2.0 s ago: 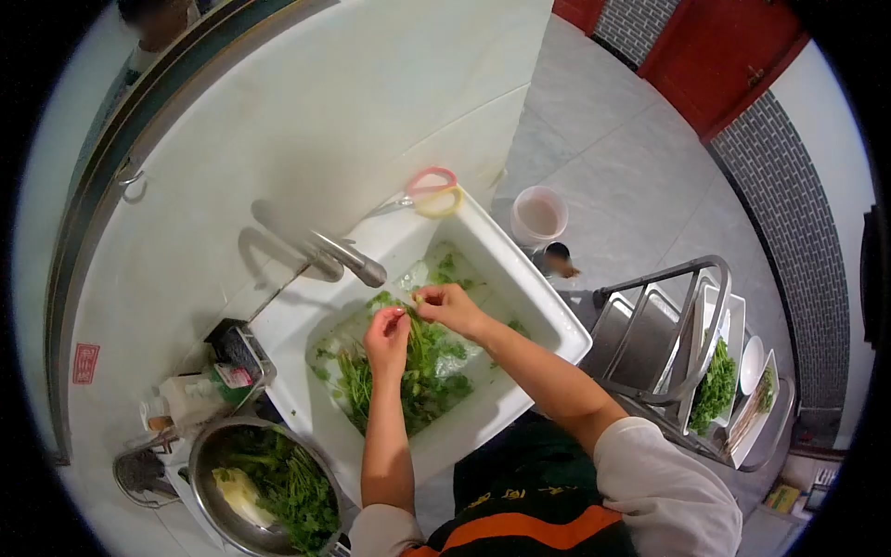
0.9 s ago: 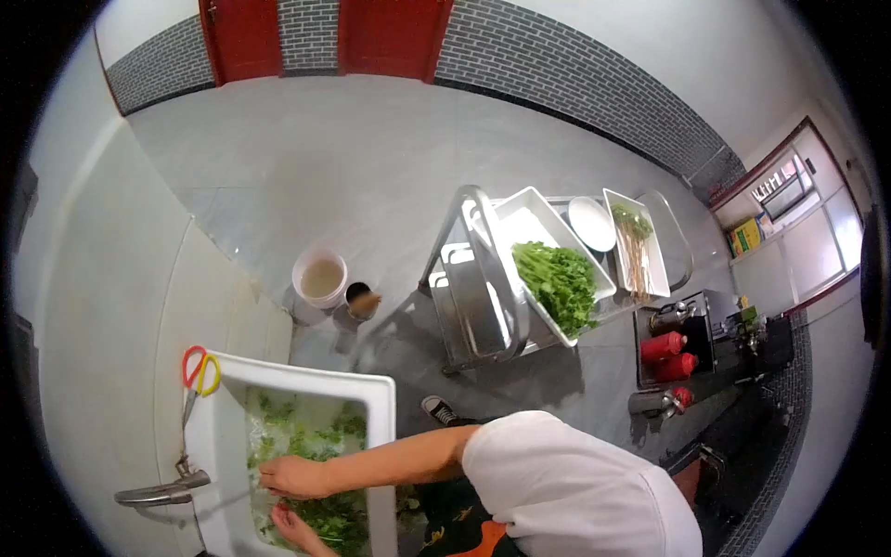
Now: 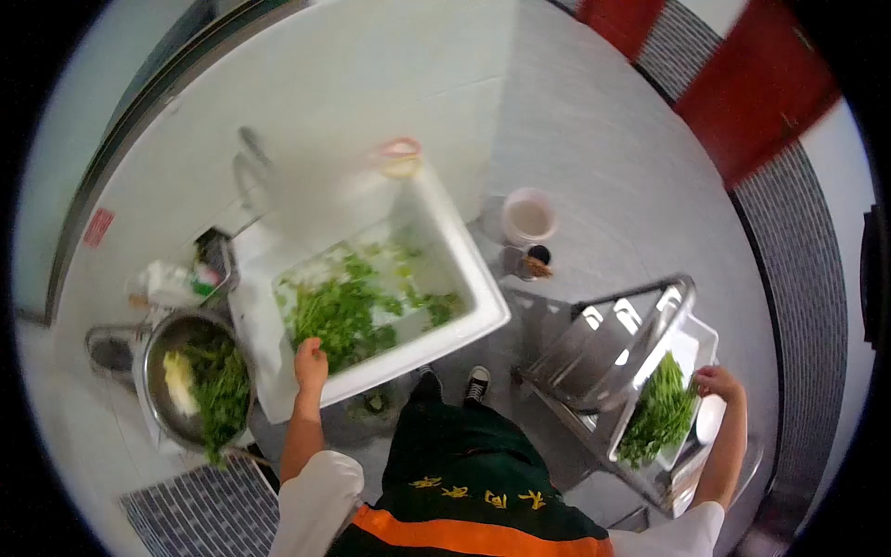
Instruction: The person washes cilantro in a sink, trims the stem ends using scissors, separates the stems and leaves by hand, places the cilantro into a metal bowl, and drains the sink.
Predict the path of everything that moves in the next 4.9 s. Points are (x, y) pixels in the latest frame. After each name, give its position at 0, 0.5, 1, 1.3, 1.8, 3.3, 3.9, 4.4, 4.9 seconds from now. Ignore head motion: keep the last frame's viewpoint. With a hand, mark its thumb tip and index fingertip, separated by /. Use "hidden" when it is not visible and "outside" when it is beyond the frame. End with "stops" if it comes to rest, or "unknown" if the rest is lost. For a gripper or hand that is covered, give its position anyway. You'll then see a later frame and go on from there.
large bunch of cilantro: (334, 317) (334, 317) (330, 337) (317, 324) (335, 318) (347, 339) (333, 324) (350, 314) (346, 314)
left hand: (319, 354)/(317, 342) (299, 324)/(295, 319) (312, 305)/(306, 305) (297, 298)/(297, 300) (300, 311)/(292, 310) (326, 312)/(322, 315) (316, 304)/(314, 302) (307, 308)/(298, 310) (320, 304)/(317, 301)
right hand: (695, 379)/(693, 379) (402, 301)/(392, 292) (317, 299)/(325, 299) (317, 279)/(317, 286) (350, 275)/(359, 267) (329, 304)/(339, 303) (313, 293)/(316, 291) (355, 279)/(363, 289) (335, 289)/(335, 292)

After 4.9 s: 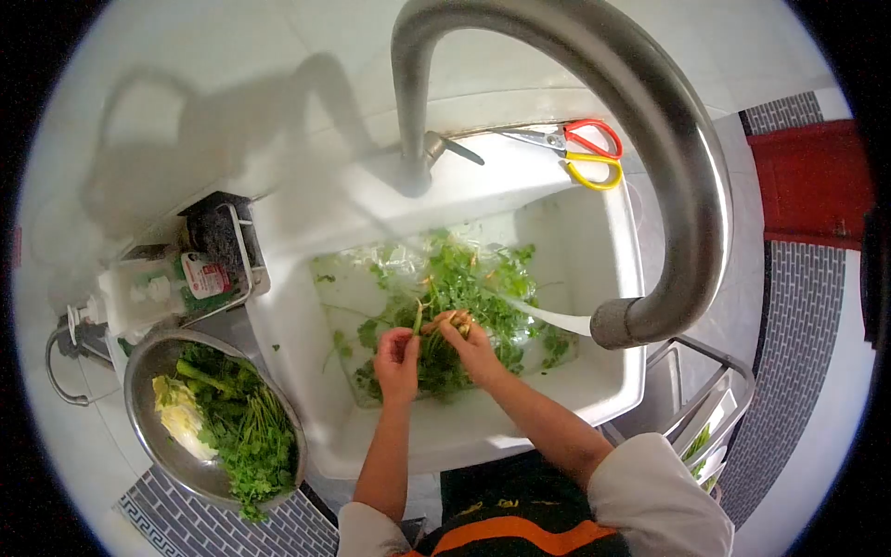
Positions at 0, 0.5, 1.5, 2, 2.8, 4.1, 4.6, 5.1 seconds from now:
red and yellow handled scissors: (574, 148) (574, 148) (574, 148) (574, 148) (574, 148) (589, 140) (632, 354) (613, 378)
large bunch of cilantro: (445, 351) (450, 363) (538, 354) (578, 298) (491, 359) (493, 371) (493, 373) (510, 392)
left hand: (412, 340)/(407, 331) (449, 314)/(435, 313) (408, 359)/(405, 343) (478, 377)/(477, 368) (481, 330)/(464, 289) (520, 321)/(510, 308) (513, 346)/(509, 318) (526, 355)/(527, 341)
right hand: (444, 326)/(438, 324) (448, 350)/(442, 347) (572, 316)/(570, 310) (663, 282)/(650, 280) (504, 310)/(495, 307) (576, 154)/(569, 130) (612, 364)/(611, 340) (595, 401)/(599, 367)

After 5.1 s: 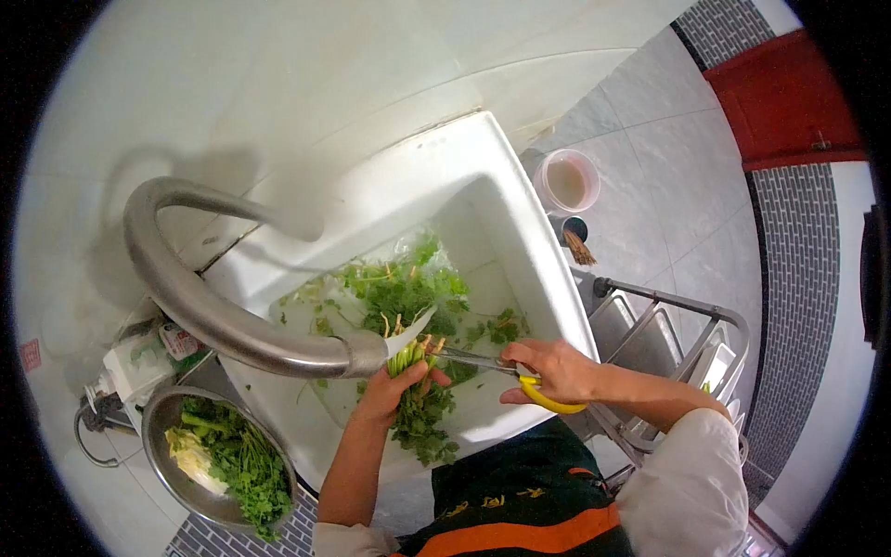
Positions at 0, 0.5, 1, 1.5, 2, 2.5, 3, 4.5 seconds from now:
left hand: (427, 364)/(433, 349) (423, 364)/(427, 348) (422, 364)/(426, 351) (427, 362)/(431, 348) (434, 367)/(436, 351) (440, 367)/(443, 355) (427, 351)/(437, 345) (437, 365)/(423, 332)

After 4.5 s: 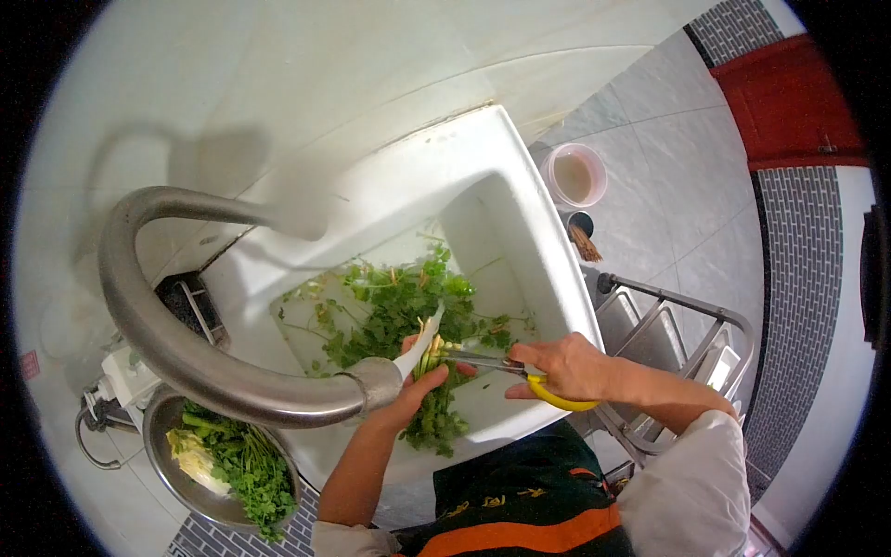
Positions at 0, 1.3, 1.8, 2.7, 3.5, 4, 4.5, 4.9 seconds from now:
red and yellow handled scissors: (529, 373) (529, 376) (531, 376) (517, 375) (512, 371) (508, 370) (518, 373) (505, 382)
left hand: (445, 371)/(430, 335) (434, 357)/(414, 340) (437, 361)/(426, 354) (420, 348)/(417, 333) (402, 353)/(411, 347) (403, 354)/(413, 347) (405, 350)/(412, 340) (411, 355)/(411, 346)
right hand: (517, 396)/(525, 363) (515, 397)/(527, 365) (514, 396)/(529, 365) (500, 393)/(514, 363) (495, 390)/(509, 357) (497, 386)/(508, 353) (506, 389)/(522, 356) (489, 399)/(503, 367)

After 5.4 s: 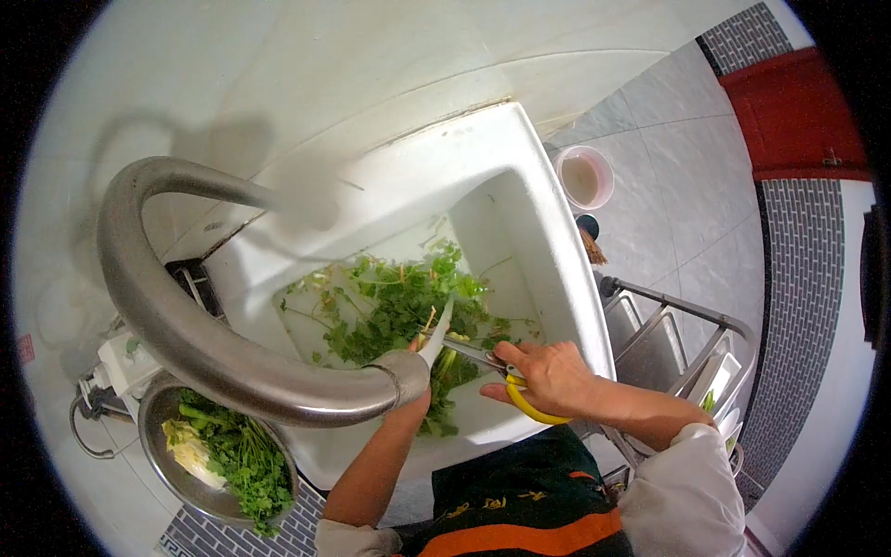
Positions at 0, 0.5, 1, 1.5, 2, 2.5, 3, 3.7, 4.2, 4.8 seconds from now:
red and yellow handled scissors: (511, 376) (511, 374) (535, 371) (526, 371) (528, 311) (475, 139) stops
left hand: (420, 348)/(427, 339) (432, 342)/(442, 333) (410, 338)/(413, 333) (414, 339)/(425, 329) (396, 335)/(431, 336) (437, 344)/(435, 325) (438, 343)/(422, 327) (424, 340)/(412, 326) (434, 336)/(421, 321) (433, 336)/(411, 322)
right hand: (491, 393)/(508, 357) (494, 386)/(509, 354) (521, 383)/(530, 366) (509, 386)/(520, 371) (503, 308)/(516, 281) (469, 187)/(470, 161) (445, 322)/(439, 316) (459, 307)/(450, 293) (439, 307)/(425, 313) (458, 288)/(431, 295)

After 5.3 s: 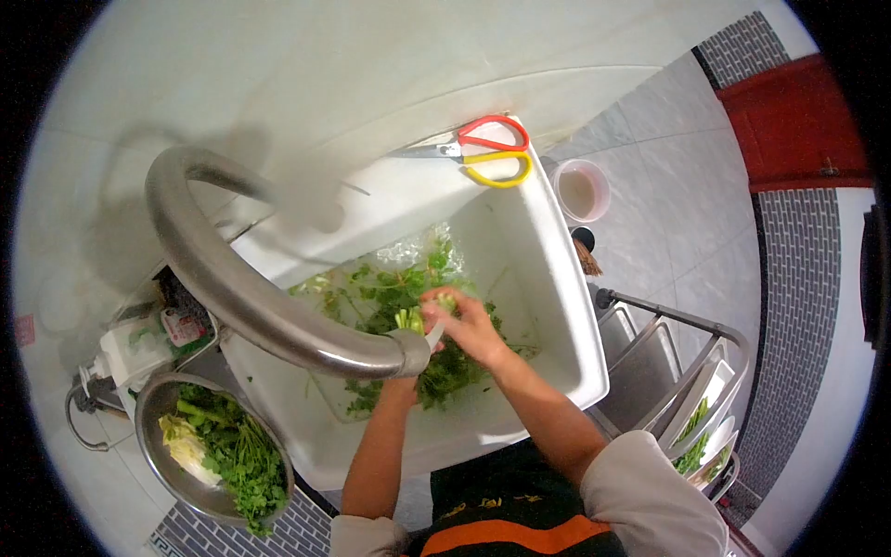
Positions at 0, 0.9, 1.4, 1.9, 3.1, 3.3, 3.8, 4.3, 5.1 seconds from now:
few loose cilantro stems: hidden hidden hidden hidden hidden (393, 309) (369, 338) (252, 456) hidden
left hand: (431, 346)/(429, 328) (432, 330)/(424, 320) (419, 321)/(423, 321) (425, 326)/(428, 322) (419, 326)/(422, 318) (416, 322)/(416, 310) (371, 332)/(385, 325) (251, 459)/(246, 454) (440, 346)/(438, 340)
right hand: (440, 299)/(433, 302) (434, 305)/(434, 310) (443, 293)/(439, 302) (438, 309)/(429, 313) (444, 300)/(435, 299) (444, 301)/(437, 301) (437, 310)/(427, 311) (434, 303)/(427, 314) (434, 322)/(426, 298)

